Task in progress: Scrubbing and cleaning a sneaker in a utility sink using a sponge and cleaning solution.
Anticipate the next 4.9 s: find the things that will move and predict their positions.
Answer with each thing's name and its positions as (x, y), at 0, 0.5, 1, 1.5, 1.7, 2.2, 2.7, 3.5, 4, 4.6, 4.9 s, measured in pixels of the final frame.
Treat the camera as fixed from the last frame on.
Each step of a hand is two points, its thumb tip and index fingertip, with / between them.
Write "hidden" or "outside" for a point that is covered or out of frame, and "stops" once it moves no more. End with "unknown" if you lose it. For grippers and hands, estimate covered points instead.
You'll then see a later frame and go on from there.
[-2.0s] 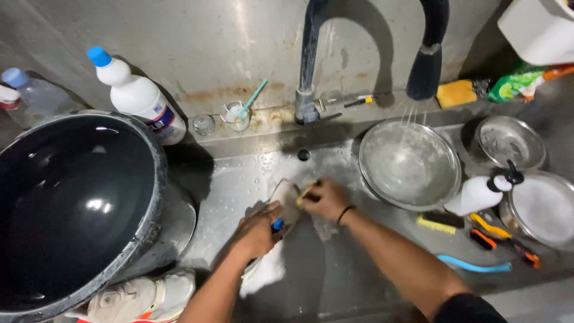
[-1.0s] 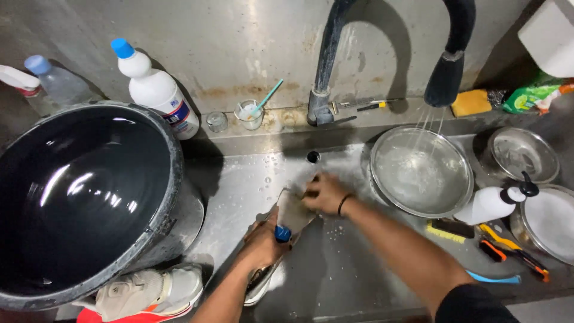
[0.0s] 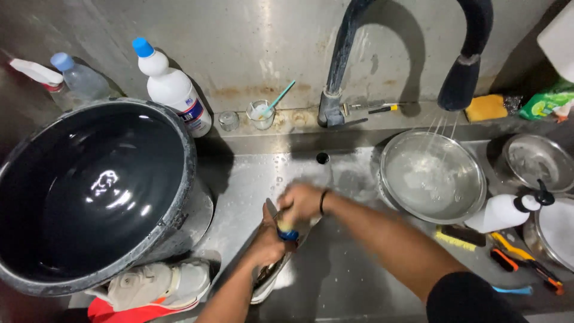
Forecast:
beige sneaker with orange stripes: (282, 242) (288, 237) (291, 236) (288, 232) (287, 240) (287, 242) (290, 240) (287, 209) (281, 207) (275, 200) (277, 202)
yellow-bristled wooden scrub brush: (286, 221) (298, 192) (320, 191) (319, 202) (302, 220) (289, 211) (301, 191) (415, 174) (364, 198) (326, 224) (334, 213)
left hand: (296, 247)/(263, 201) (295, 250)/(268, 199) (296, 247)/(277, 196) (297, 250)/(289, 201) (300, 250)/(281, 198) (295, 252)/(275, 199) (296, 242)/(271, 204) (292, 219)/(311, 214) (310, 227)/(308, 214) (309, 216)/(309, 208) (312, 218)/(312, 210)
right hand: (285, 214)/(284, 204) (292, 205)/(294, 200) (302, 202)/(309, 188) (313, 217)/(315, 202) (296, 222)/(299, 205) (292, 222)/(287, 207) (290, 214)/(301, 206) (409, 192)/(414, 165) (354, 213)/(359, 193) (321, 242)/(324, 224) (320, 243)/(325, 221)

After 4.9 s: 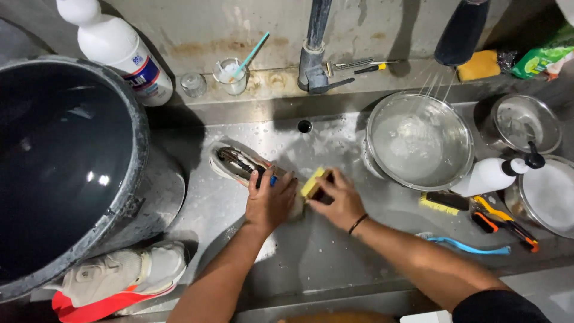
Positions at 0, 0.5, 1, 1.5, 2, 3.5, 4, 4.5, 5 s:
beige sneaker with orange stripes: (255, 176) (254, 176) (251, 170) (259, 179) (259, 174) (263, 183) (265, 187) (267, 191) (262, 186)
yellow-bristled wooden scrub brush: (317, 184) (306, 204) (302, 208) (413, 146) (306, 201) (321, 177) (301, 202) (410, 149) (311, 182)
left hand: (294, 191)/(294, 182) (296, 193)/(294, 181) (287, 185)/(288, 179) (285, 199)/(265, 204) (290, 195)/(305, 192) (282, 194)/(298, 189) (283, 185)/(293, 186) (303, 196)/(301, 188) (280, 190)/(290, 192)
right hand: (303, 216)/(308, 193) (299, 231)/(299, 207) (299, 228)/(300, 204) (397, 153)/(410, 136) (301, 225)/(298, 200) (301, 209)/(301, 193) (300, 219)/(297, 193) (391, 153)/(406, 143) (300, 208)/(302, 183)

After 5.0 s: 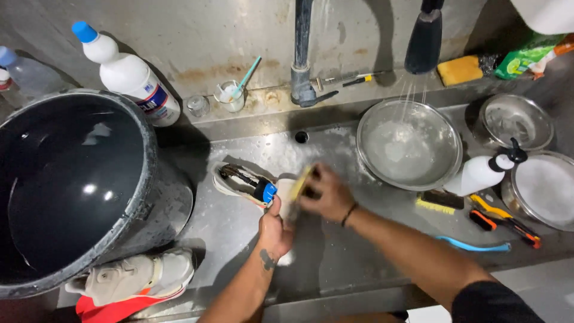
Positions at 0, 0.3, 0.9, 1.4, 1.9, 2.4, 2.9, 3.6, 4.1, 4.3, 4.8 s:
beige sneaker with orange stripes: (260, 190) (259, 189) (260, 185) (260, 187) (255, 187) (254, 188) (253, 188) (254, 187) (249, 190) (253, 191) (273, 194)
yellow-bristled wooden scrub brush: (304, 184) (290, 190) (288, 180) (293, 174) (296, 193) (394, 144) (290, 217) (322, 152) (377, 120) (392, 146) (277, 151)
left hand: (276, 193)/(287, 195) (278, 191)/(291, 193) (276, 195)/(287, 197) (274, 198)/(282, 197) (280, 194)/(280, 198) (282, 197)/(286, 194) (280, 197)/(275, 203) (263, 191)/(271, 186) (216, 185)/(211, 179) (231, 163)/(227, 162) (265, 195)/(253, 175)
right hand: (295, 209)/(296, 186) (283, 216)/(284, 195) (281, 201)/(281, 177) (277, 200)/(281, 187) (283, 220)/(285, 196) (374, 150)/(393, 133) (289, 230)/(286, 210) (315, 165)/(318, 143) (370, 133)/(387, 111) (375, 156)/(390, 139) (267, 167)/(268, 157)

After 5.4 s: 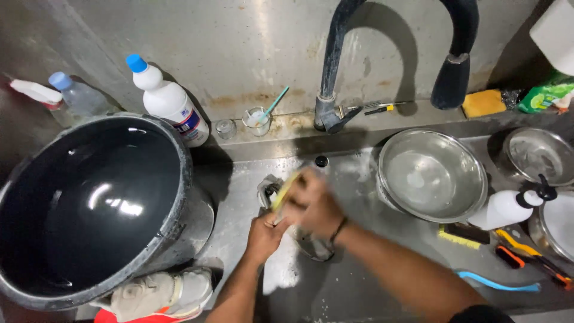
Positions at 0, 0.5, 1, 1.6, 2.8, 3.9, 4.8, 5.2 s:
beige sneaker with orange stripes: (294, 221) (297, 216) (299, 217) (289, 211) (281, 207) (281, 206) (292, 205) (295, 201)
yellow-bristled wooden scrub brush: (288, 190) (419, 169) (298, 188) (288, 205) (291, 194) (287, 217) (324, 230) (324, 206)
left hand: (285, 221)/(285, 219) (290, 217)/(281, 209) (296, 220)/(297, 213) (302, 217)/(302, 199) (298, 226)/(301, 205) (263, 196)/(291, 191) (294, 203)/(273, 190) (291, 200)/(285, 204)
right hand: (282, 207)/(284, 191) (405, 177)/(420, 163) (290, 203)/(292, 187) (291, 208)/(291, 195) (295, 203)/(293, 187) (286, 219)/(289, 207) (320, 232)/(325, 209) (311, 223)/(318, 205)

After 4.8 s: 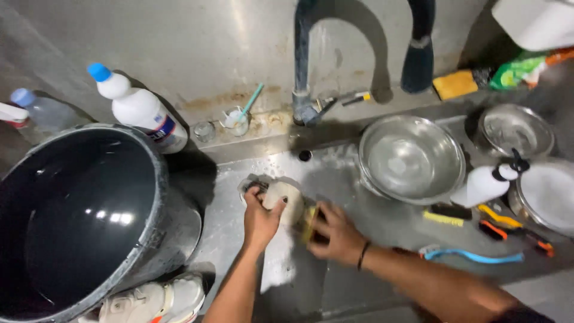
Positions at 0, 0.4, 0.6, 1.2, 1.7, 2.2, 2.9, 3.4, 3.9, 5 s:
beige sneaker with orange stripes: (280, 203) (282, 198) (283, 202) (283, 202) (289, 207) (290, 216) (289, 207) (290, 215) (273, 205) (271, 217)
yellow-bristled wooden scrub brush: (313, 224) (311, 200) (314, 194) (314, 238) (345, 184) (311, 170) (290, 243) (293, 194) (299, 242) (288, 194)
left hand: (281, 200)/(259, 189) (278, 198)/(274, 202) (277, 200)/(272, 206) (277, 197)/(270, 208) (270, 204)/(268, 203) (278, 220)/(270, 220) (277, 222)/(270, 226) (278, 221)/(273, 226) (258, 218)/(258, 220) (268, 245)/(260, 200)
right hand: (308, 226)/(312, 203) (300, 219)/(305, 200) (299, 218)/(308, 208) (308, 249)/(308, 223) (335, 206)/(349, 178) (297, 198)/(308, 180) (288, 252)/(285, 229) (292, 207)/(293, 185) (300, 262)/(295, 237) (288, 215)/(293, 202)

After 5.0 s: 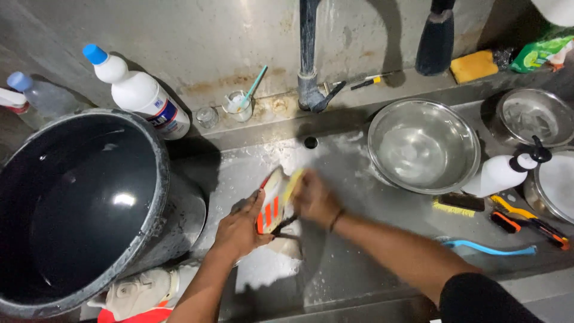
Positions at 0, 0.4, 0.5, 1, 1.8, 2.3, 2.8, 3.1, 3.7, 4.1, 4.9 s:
beige sneaker with orange stripes: (274, 211) (277, 219) (278, 218) (280, 212) (282, 218) (291, 216) (290, 217) (288, 207) (285, 204) (278, 232) (279, 211)
yellow-bristled wooden scrub brush: (292, 188) (321, 168) (324, 173) (353, 178) (297, 209) (374, 151) (304, 204) (308, 196) (398, 148) (303, 211) (317, 216)
left hand: (270, 239)/(263, 193) (271, 242)/(265, 197) (270, 244)/(266, 200) (280, 231)/(270, 198) (281, 216)/(284, 206) (281, 227)/(283, 200) (288, 219)/(290, 213) (287, 215)/(287, 210) (276, 209)/(278, 205) (287, 214)/(282, 222) (309, 242)/(304, 227)
right hand: (291, 209)/(297, 196) (308, 185)/(317, 164) (319, 185)/(325, 162) (345, 197)/(351, 180) (291, 223)/(297, 192) (367, 164)/(377, 149) (304, 221)/(306, 189) (306, 210)/(309, 192) (387, 157)/(398, 142) (301, 220)/(300, 201) (311, 224)/(310, 208)

